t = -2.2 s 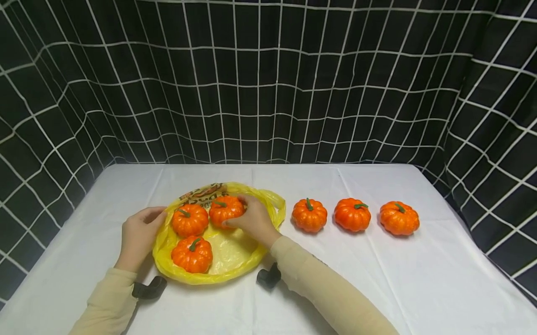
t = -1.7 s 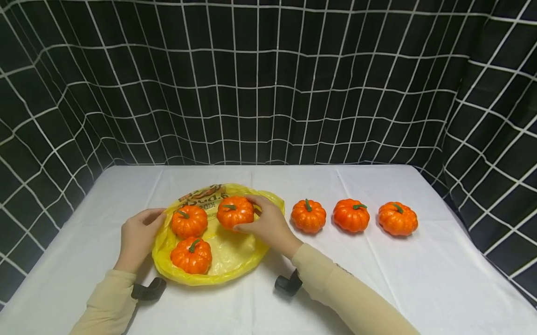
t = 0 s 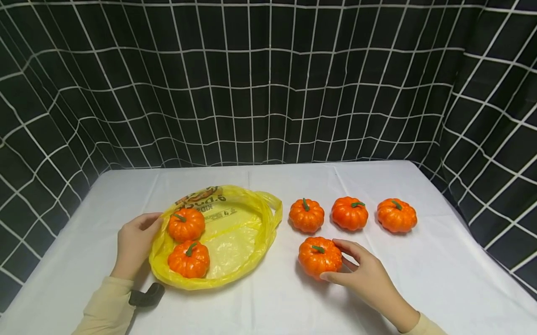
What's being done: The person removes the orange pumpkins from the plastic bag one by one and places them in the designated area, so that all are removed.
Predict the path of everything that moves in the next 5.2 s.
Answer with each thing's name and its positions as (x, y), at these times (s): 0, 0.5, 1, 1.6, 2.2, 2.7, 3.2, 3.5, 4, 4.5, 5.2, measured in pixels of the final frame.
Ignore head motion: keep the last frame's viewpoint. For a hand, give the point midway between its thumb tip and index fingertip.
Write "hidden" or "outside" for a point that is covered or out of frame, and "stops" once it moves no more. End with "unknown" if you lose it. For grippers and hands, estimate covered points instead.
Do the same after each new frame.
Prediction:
small orange pumpkin: (189, 260) (189, 260) (189, 260) (189, 260) (189, 260) (189, 260) (189, 260) (189, 260) (189, 258) (190, 259) (203, 253)
right hand: (331, 248) (332, 252) (332, 249) (299, 239) (252, 234) (228, 234) (219, 239) (214, 242) (212, 246) (212, 249) (225, 240)

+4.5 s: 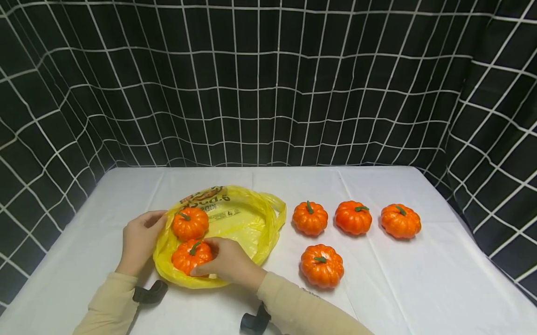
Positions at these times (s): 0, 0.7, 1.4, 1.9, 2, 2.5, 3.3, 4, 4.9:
small orange pumpkin: (193, 258) (206, 252) (246, 248) (279, 254) (290, 254) (341, 251) (371, 256) (371, 261) (371, 261)
right hand: (215, 248) (228, 240) (265, 238) (297, 244) (307, 242) (356, 242) (385, 247) stops

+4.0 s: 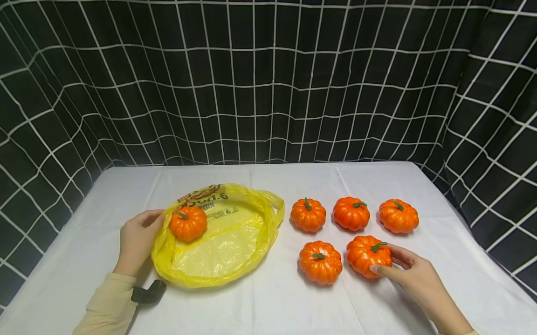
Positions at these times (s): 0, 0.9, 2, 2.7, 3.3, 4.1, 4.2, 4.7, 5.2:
small orange pumpkin: (189, 223) (189, 223) (189, 223) (189, 223) (189, 223) (189, 224) (191, 224) (204, 223) (265, 239)
right hand: (380, 245) (383, 245) (271, 222) (222, 212) (212, 208) (208, 212) (210, 212) (225, 213) (282, 223)

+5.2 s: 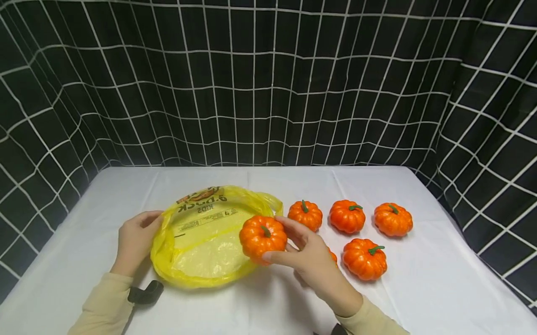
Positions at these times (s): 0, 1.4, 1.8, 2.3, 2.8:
small orange pumpkin: (263, 239) (390, 236) (414, 240) (425, 248) hidden
right hand: (279, 224) (399, 228) (421, 232) (431, 235) unknown

